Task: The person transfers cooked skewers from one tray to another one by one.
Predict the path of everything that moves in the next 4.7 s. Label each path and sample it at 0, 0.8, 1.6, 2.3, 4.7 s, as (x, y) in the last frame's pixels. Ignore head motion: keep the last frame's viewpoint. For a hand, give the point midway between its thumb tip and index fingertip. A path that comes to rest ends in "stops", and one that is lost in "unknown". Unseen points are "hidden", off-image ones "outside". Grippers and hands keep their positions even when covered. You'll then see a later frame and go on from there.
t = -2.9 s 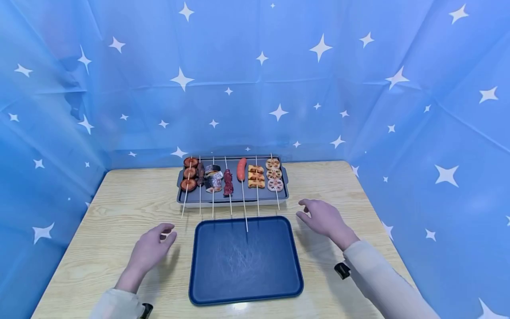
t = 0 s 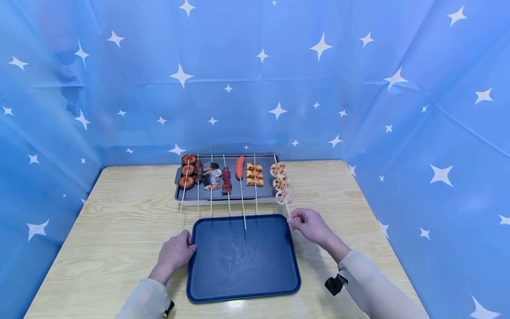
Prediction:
lotus root skewer: (280, 183) (279, 219) (282, 234) (281, 234) (281, 238)
right hand: (296, 222) (305, 262) (305, 276) (297, 274) (282, 235)

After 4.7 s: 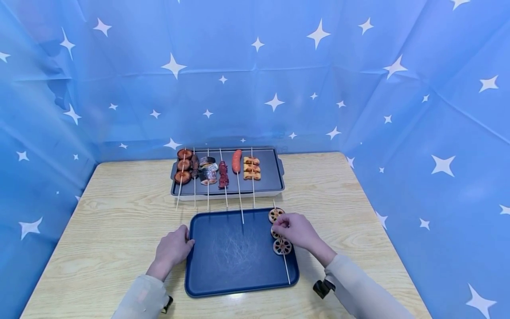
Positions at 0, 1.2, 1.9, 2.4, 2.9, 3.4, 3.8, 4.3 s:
yellow tofu roll skewer: (252, 168) (252, 168) (252, 168) (252, 170) (256, 170) (258, 174) (262, 179) (268, 194)
right hand: (280, 229) (260, 202) (259, 197) (261, 199) (266, 201) (269, 206) (277, 215) (284, 233)

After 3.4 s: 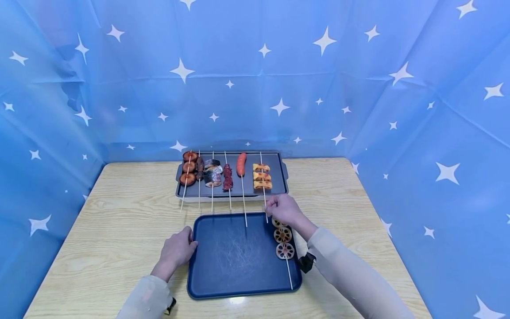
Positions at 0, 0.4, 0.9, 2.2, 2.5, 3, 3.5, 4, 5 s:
yellow tofu roll skewer: (262, 177) (266, 183) (272, 198) (265, 237) stops
right hand: (272, 210) (280, 219) (287, 237) (285, 279) (281, 276) (278, 274) (278, 274) (281, 267) (254, 211)

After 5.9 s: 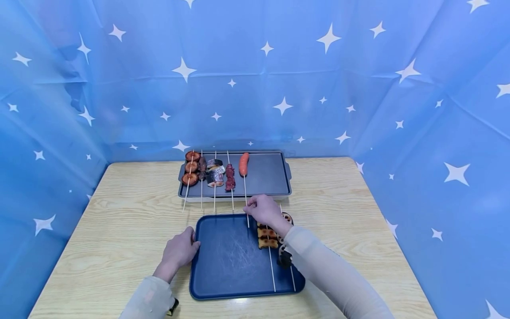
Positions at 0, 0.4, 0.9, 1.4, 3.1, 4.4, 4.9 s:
sausage skewer: (243, 165) (243, 165) (243, 163) (251, 162) (249, 222) (249, 230) (251, 231)
right hand: (251, 209) (252, 209) (254, 209) (260, 216) (266, 288) (265, 298) (265, 297)

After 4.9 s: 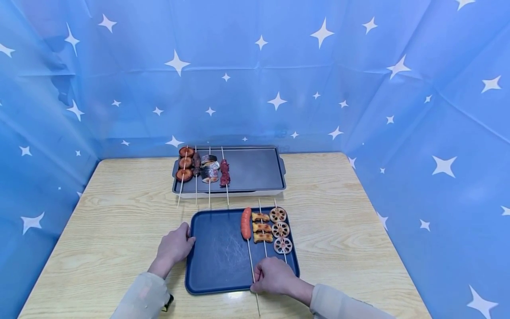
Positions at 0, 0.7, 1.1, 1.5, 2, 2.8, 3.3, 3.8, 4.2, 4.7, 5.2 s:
red meat skewer: (225, 173) (225, 173) (225, 173) (225, 173) (225, 173) (225, 173) (224, 172) (224, 172) (228, 172) (233, 173) (233, 180)
right hand: (261, 289) (264, 260) (265, 243) (262, 224) (257, 207) (238, 200) (231, 200) (232, 202) (234, 203) (240, 206) (244, 217)

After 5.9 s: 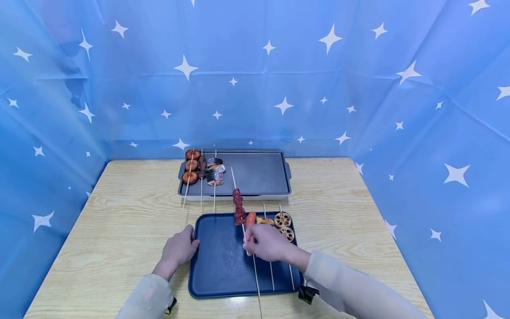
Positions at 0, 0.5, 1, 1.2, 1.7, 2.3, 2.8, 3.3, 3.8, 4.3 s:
red meat skewer: (239, 206) (237, 222) (235, 236) (235, 239) (236, 239) (241, 240) stops
right hand: (251, 246) (252, 264) (250, 279) stops

